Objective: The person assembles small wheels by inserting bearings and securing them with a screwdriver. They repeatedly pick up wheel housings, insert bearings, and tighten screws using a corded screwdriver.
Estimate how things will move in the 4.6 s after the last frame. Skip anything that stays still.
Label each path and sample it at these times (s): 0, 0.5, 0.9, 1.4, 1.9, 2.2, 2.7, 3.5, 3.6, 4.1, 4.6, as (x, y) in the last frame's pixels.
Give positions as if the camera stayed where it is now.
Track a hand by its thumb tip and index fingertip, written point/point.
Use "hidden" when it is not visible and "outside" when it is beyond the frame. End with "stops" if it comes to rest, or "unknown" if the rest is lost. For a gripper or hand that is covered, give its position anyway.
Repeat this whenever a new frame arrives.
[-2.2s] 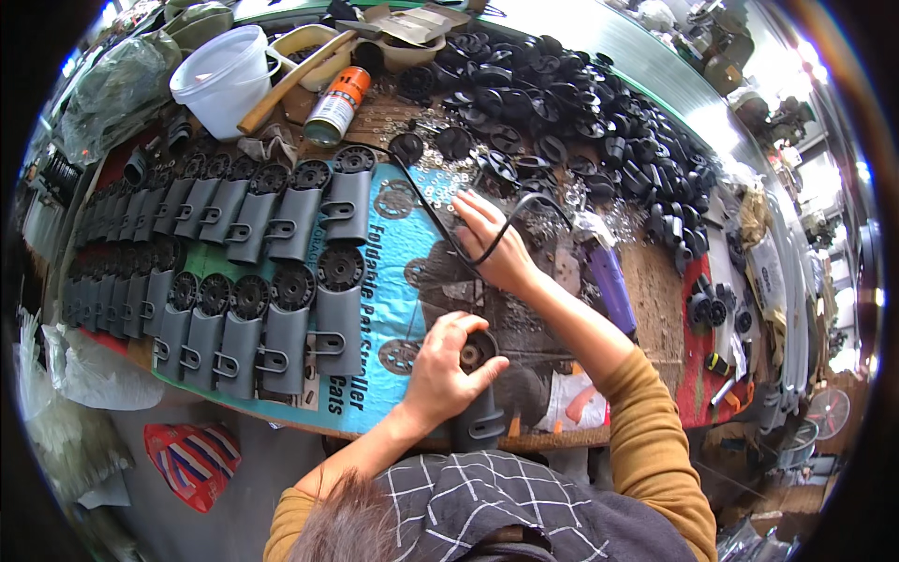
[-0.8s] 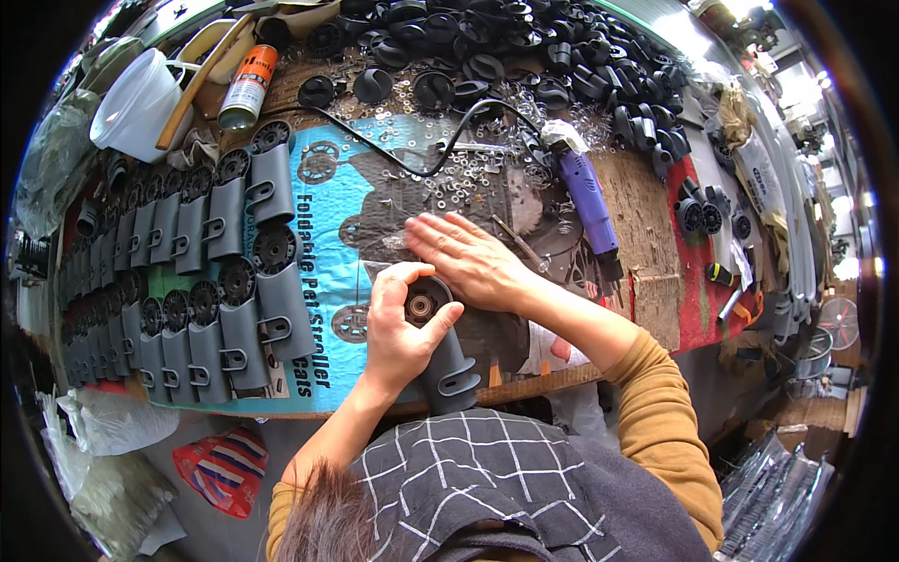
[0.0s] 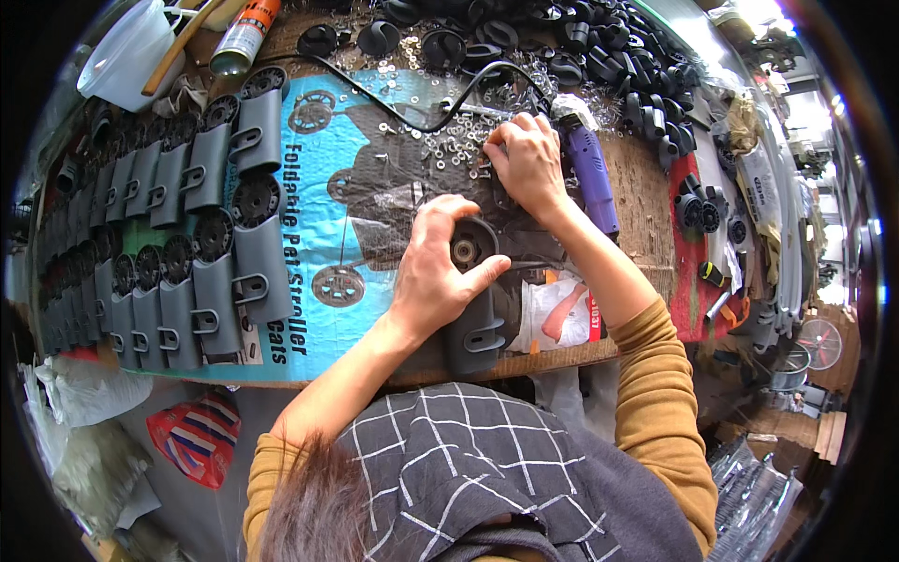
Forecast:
purple corded electric screwdriver: (589, 176) (589, 176) (589, 176) (589, 176) (589, 176) (589, 176) (589, 176) (580, 157) (583, 155) (589, 152) (700, 239)
dark gray plastic wheel housing: (473, 306) (480, 296) (477, 302) (459, 315) (469, 311) (472, 309) (469, 302) (469, 299) (469, 294) (487, 288) (483, 292)
left hand: (501, 261)/(470, 209) (503, 260)/(465, 205) (501, 263)/(463, 209) (484, 270)/(446, 216) (480, 266)/(449, 214) (488, 265)/(452, 213) (488, 248)/(462, 203) (482, 249)/(474, 238) (484, 247)/(476, 236) (502, 242)/(493, 232) (499, 243)/(494, 233)
right hand: (489, 147)/(494, 144) (513, 152)/(517, 150) (516, 213)/(519, 211) (498, 234)/(501, 228) (465, 254)/(473, 247) (498, 205)/(504, 204) (496, 192)/(503, 186) (575, 183)/(601, 154) (573, 179)/(592, 148) (568, 176)/(574, 146) (702, 243)/(704, 167)

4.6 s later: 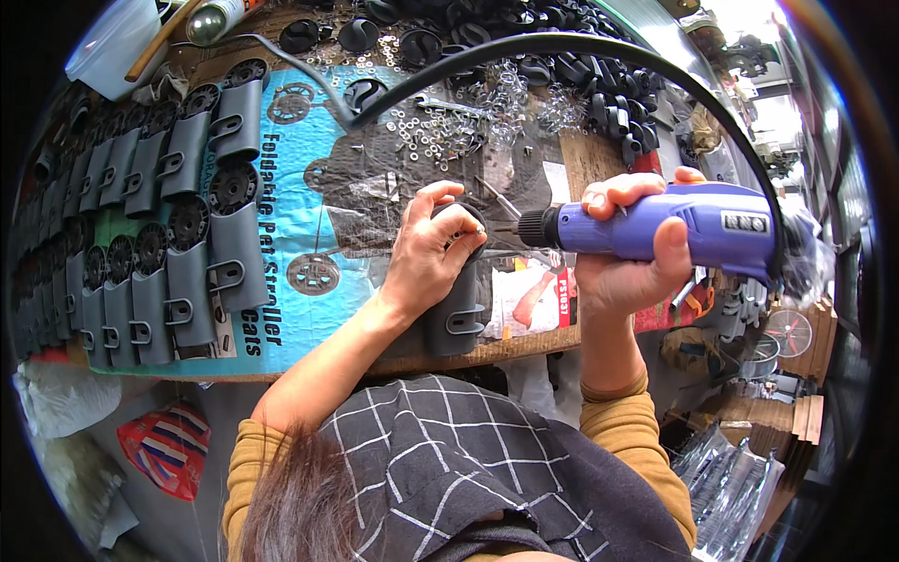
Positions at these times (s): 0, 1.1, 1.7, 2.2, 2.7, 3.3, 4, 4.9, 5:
purple corded electric screwdriver: (674, 229) (634, 248) (607, 220) (627, 136) (570, 169) stops
dark gray plastic wheel housing: (455, 292) (466, 297) (472, 309) (458, 287) (475, 207) (685, 199) (685, 199) hidden hidden
left hand: (477, 241)/(473, 231) (477, 248)/(470, 232) (468, 235)/(471, 200) (474, 235)/(471, 202) (547, 162)/(545, 131) (450, 275)/(434, 239) (472, 234)/(468, 211) (285, 246)/(255, 225) (267, 241)/(232, 218)
right hand: (677, 232)/(676, 167) (583, 257)/(591, 170) (564, 250)/(578, 154) (597, 127)/(607, 127) (525, 231)/(523, 204) (670, 191)/(675, 203) (710, 188)/(710, 191) (615, 134)/(613, 116) (611, 133)/(610, 117)

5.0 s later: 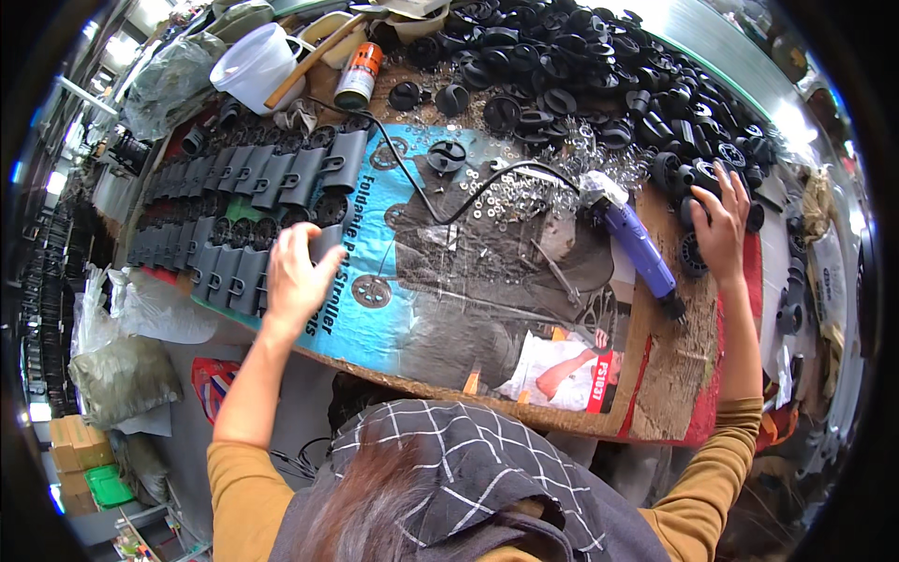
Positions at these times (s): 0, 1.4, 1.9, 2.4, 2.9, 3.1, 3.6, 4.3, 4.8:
dark gray plastic wheel housing: (324, 242) (411, 339) (451, 322) (483, 332) (485, 341) (484, 340) (467, 370) (480, 346) (487, 354)
black round plastic joint cap: (694, 254) (694, 254) (694, 254) (694, 254) (694, 254) (694, 254) (621, 287) (558, 333) (492, 305)

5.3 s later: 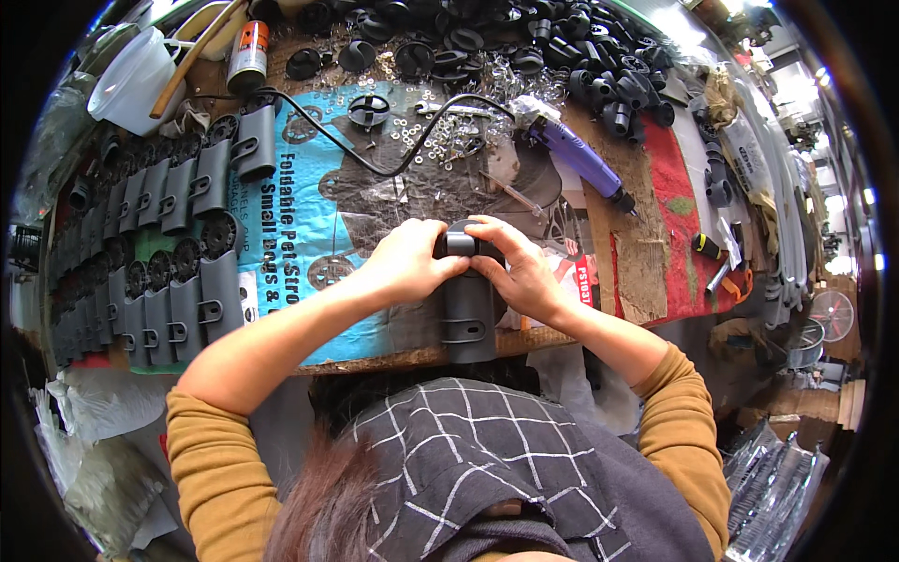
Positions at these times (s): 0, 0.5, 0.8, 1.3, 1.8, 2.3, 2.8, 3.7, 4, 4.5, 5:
purple corded electric screwdriver: (579, 160) (579, 160) (579, 160) (579, 160) (579, 160) (579, 160) (579, 160) (572, 157) (617, 197) (593, 214) (548, 241)
dark gray plastic wheel housing: (466, 299) (488, 298) (471, 302) (428, 305) (427, 305) (427, 310) (435, 304) (448, 297) (448, 298) (446, 299) (449, 305)
black round plastic joint cap: (461, 246) (496, 268) (470, 293) hidden hidden hidden hidden hidden hidden hidden hidden
left hand: (467, 255)/(445, 242) (499, 289)/(484, 243) (483, 319)/(451, 253) (433, 255)/(403, 225) (442, 264)/(400, 223) (446, 267)/(399, 225) (444, 257)/(423, 226) (460, 250)/(452, 236) (461, 250)/(454, 235) (464, 251)/(452, 235) (453, 255)/(443, 240)
right hand: (475, 263)/(473, 229) (489, 326)/(482, 251) (482, 328)/(480, 278) (441, 261)/(441, 247) (452, 173)/(457, 171) (433, 240)/(434, 236) (445, 233)/(458, 229) (526, 172)/(551, 130) (703, 212)/(621, 121) (625, 248)/(573, 127) (546, 308)/(529, 139)

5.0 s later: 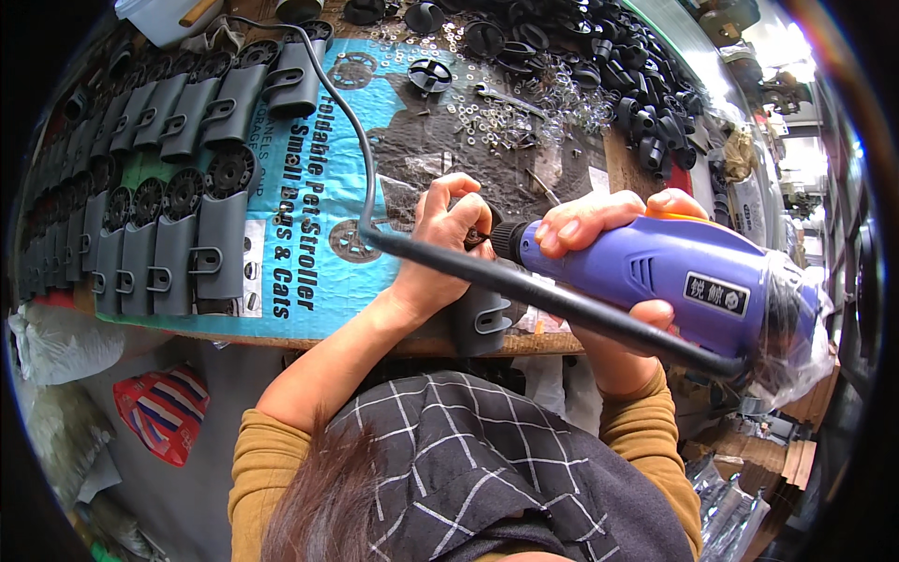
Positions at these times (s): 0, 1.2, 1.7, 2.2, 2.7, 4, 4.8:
purple corded electric screwdriver: (667, 274) (640, 155) (627, 184) stops
dark gray plastic wheel housing: (479, 298) (477, 297) (647, 222) (704, 254) stops
dark gray plastic wheel housing: (295, 70) (295, 70) (295, 70) (300, 65) (495, 258) (486, 259) (483, 283)
small metal coil spring: hidden hidden hidden hidden hidden (501, 211) (504, 232)
left hand: (486, 246)/(481, 229) (502, 241)/(501, 213) (580, 136)/(568, 94) (321, 74)/(285, 36) (505, 249)/(482, 211) (499, 250)/(473, 176) (488, 279)/(461, 206)
right hand: (670, 333)/(651, 172) (619, 165)/(653, 165) (653, 219)/(640, 211) (675, 214)/(679, 213) (515, 121)/(523, 123) (511, 215)/(505, 196) (634, 149)/(659, 155)

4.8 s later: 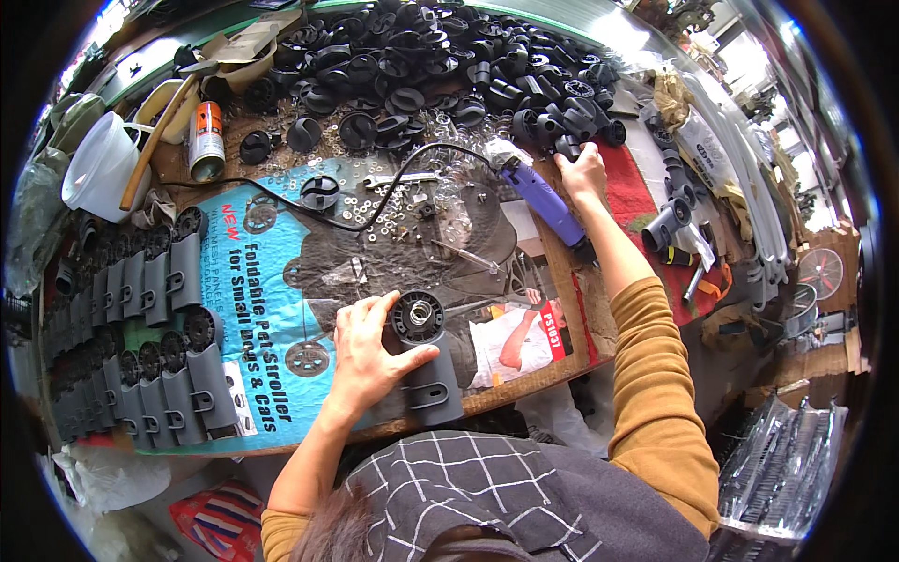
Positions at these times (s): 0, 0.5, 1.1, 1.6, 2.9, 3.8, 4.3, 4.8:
dark gray plastic wheel housing: (426, 358) (426, 377) (431, 354) (433, 365) (447, 324) (404, 365) stops
black round plastic joint cap: (569, 149) (426, 293) (465, 284) (424, 316) (406, 326) hidden hidden hidden
left hand: (431, 352)/(389, 295) (436, 322)/(410, 274) (432, 349)/(393, 287) (420, 338)/(404, 301) (414, 347)/(382, 282) (431, 324)/(393, 280) (428, 324)/(385, 281) (419, 316)/(386, 283)
right hand: (554, 155)/(582, 147) (460, 326)/(462, 276) (476, 308)/(475, 275) (447, 330)/(428, 302) (432, 328)/(428, 299) (390, 247)/(395, 244) (412, 295)/(412, 294) (413, 272)/(426, 266)

